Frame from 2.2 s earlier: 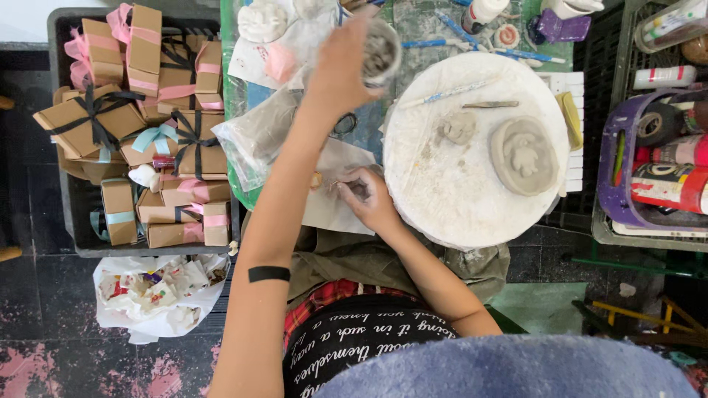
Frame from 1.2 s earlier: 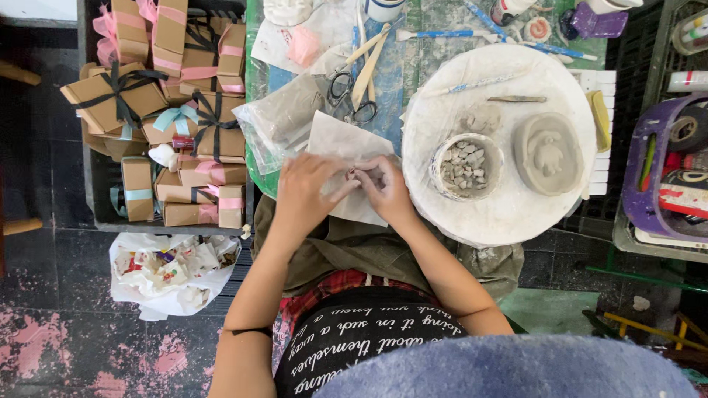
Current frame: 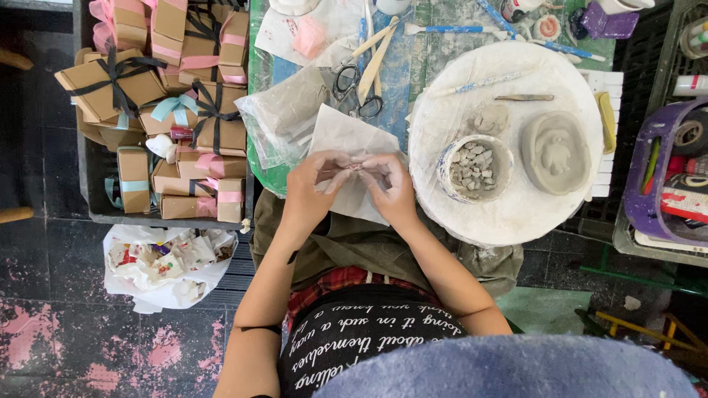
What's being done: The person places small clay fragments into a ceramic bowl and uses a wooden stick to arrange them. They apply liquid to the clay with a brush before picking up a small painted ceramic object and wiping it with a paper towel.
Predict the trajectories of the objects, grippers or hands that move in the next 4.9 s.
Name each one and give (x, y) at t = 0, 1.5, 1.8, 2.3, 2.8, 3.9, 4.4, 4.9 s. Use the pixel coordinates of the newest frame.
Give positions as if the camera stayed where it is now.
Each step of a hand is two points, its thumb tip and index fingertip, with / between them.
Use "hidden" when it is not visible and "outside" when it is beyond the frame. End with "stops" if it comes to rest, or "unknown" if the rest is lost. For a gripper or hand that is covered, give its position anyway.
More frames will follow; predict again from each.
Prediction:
left hand: (350, 173)/(344, 157) (462, 165)/(483, 153) (344, 160)/(341, 126) (335, 177)/(330, 150) (342, 181)/(339, 152) (339, 167)/(340, 154) (342, 163)/(341, 150) (346, 171)/(345, 156)
right hand: (361, 174)/(367, 165) (499, 171)/(503, 158) (470, 191)/(482, 188) (346, 175)/(343, 149) (356, 165)/(351, 163) (355, 163)/(356, 159) (354, 171)/(356, 149) (355, 167)/(355, 148)

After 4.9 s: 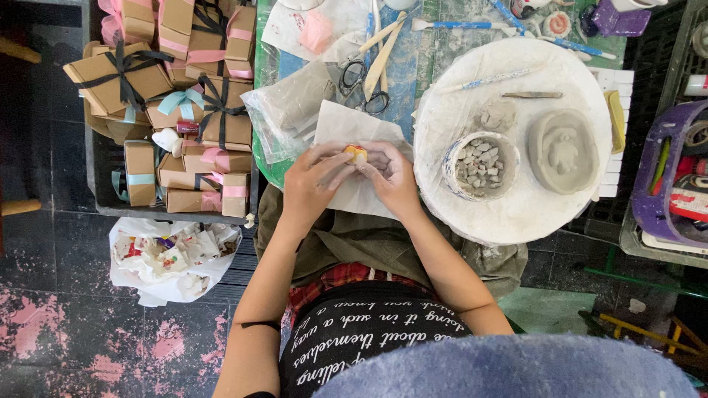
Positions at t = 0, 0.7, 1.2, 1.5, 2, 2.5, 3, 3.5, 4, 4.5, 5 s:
small orange painted ceramic piece: (355, 154) (355, 155) (355, 159) (356, 157) (345, 149) (338, 143) stops
small pale clay fragment: hidden hidden hidden hidden (366, 151) (356, 158) (353, 162) (346, 157) (346, 156) (355, 159) (353, 160)
left hand: (352, 169)/(351, 153) (338, 158)/(336, 148) (351, 169)/(352, 146) (350, 166)/(349, 152) (348, 162)/(345, 139) (350, 165)/(349, 146) (342, 166)/(343, 156) (337, 164)/(335, 156) (339, 164)/(335, 157) (344, 164)/(345, 159) (345, 167)/(340, 158)

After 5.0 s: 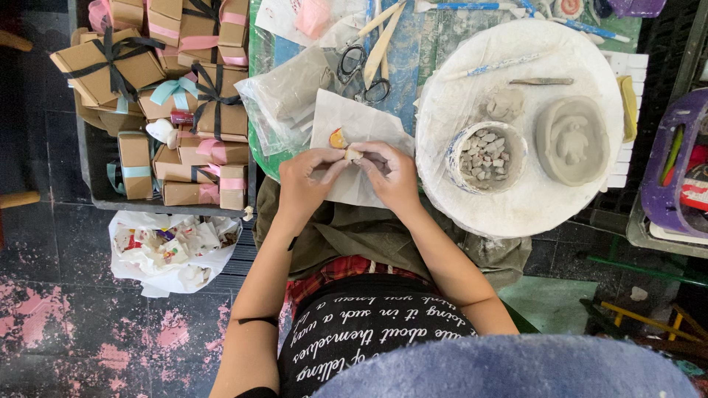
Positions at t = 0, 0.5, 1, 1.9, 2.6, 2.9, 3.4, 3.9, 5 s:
small pale clay fragment: (353, 155) (353, 156) (356, 157) hidden (350, 156) (341, 148) (390, 157) (502, 160) hidden
left hand: (344, 162)/(339, 152) (342, 158)/(341, 147) (348, 165)/(350, 154) (346, 163)/(349, 152) (342, 166)/(340, 147) (336, 154)/(333, 140) (382, 161)/(383, 144) (482, 167)/(499, 156) (361, 152)/(365, 140)
right hand: (361, 161)/(357, 147) (363, 159)/(356, 147) (359, 163)/(361, 141) (356, 162)/(360, 139) (354, 166)/(354, 144) (361, 154)/(350, 137) (390, 163)/(397, 137) (505, 165)/(514, 154) (518, 166)/(510, 153)

